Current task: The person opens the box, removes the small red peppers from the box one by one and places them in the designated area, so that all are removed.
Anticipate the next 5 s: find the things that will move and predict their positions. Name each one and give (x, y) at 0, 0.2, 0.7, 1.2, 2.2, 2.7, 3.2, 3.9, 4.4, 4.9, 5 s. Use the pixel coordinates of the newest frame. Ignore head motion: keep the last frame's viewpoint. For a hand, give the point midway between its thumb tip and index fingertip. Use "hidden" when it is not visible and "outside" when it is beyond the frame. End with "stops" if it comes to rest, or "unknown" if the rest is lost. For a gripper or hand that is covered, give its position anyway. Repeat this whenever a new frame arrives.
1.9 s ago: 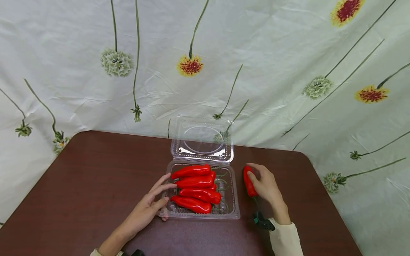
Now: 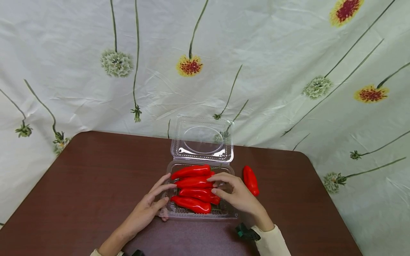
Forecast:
small red pepper: (200, 195) (200, 195) (200, 195) (200, 195) (202, 193) (206, 188) (210, 182) (220, 175) (240, 165) (253, 163) (256, 164)
right hand: (202, 186) (200, 188) (196, 192) (195, 195) (197, 194) (199, 188) (202, 182) (210, 174) (229, 164) (242, 163) (244, 163)

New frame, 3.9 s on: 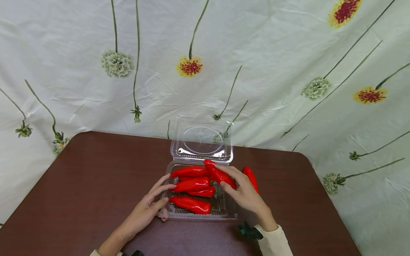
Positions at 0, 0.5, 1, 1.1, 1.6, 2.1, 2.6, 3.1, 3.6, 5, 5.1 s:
small red pepper: (220, 175) (240, 166) (252, 163) (256, 165) (261, 170) (264, 175) (262, 178) stops
right hand: (209, 175) (228, 164) (241, 163) (243, 164) (249, 167) (252, 171) (251, 173) (251, 175) (251, 175) (250, 170) (249, 170)

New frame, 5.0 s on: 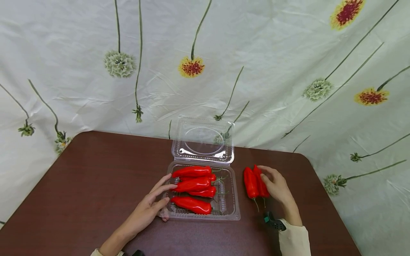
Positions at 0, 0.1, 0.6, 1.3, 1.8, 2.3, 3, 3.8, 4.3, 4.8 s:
right hand: (251, 171) (250, 170) (240, 169) (219, 175) (206, 184) (197, 192) (186, 200) (185, 202) (186, 203) (186, 205)

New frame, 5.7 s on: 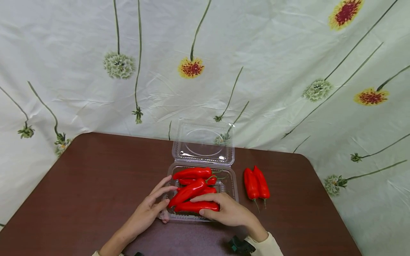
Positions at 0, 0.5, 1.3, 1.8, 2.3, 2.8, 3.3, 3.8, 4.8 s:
small red pepper: (197, 207) (203, 203) (211, 190) (218, 182) (226, 178) (236, 173) (261, 172) (271, 174) (272, 181)
right hand: (188, 207) (192, 203) (197, 190) (204, 182) (213, 173) (225, 168) (250, 166) (260, 168) (262, 174)

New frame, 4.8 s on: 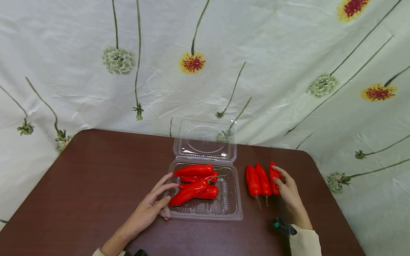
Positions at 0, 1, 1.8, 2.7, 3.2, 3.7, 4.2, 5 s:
right hand: (264, 171) (262, 174) (262, 173) (266, 169) (255, 168) (235, 171) (211, 178) (184, 184)

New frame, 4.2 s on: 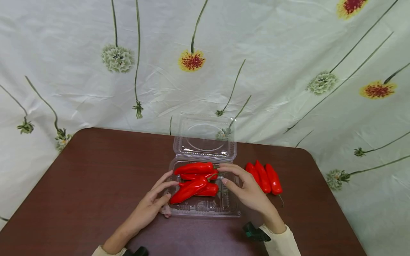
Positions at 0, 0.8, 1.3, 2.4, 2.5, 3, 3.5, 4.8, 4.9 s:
small red pepper: (190, 190) (190, 190) (188, 191) (194, 187) (194, 187) (195, 187) (201, 185) (218, 171) (219, 169)
right hand: (211, 176) (184, 182) (183, 184) (188, 186) (188, 186) (190, 186) (193, 184) (204, 169) (205, 168)

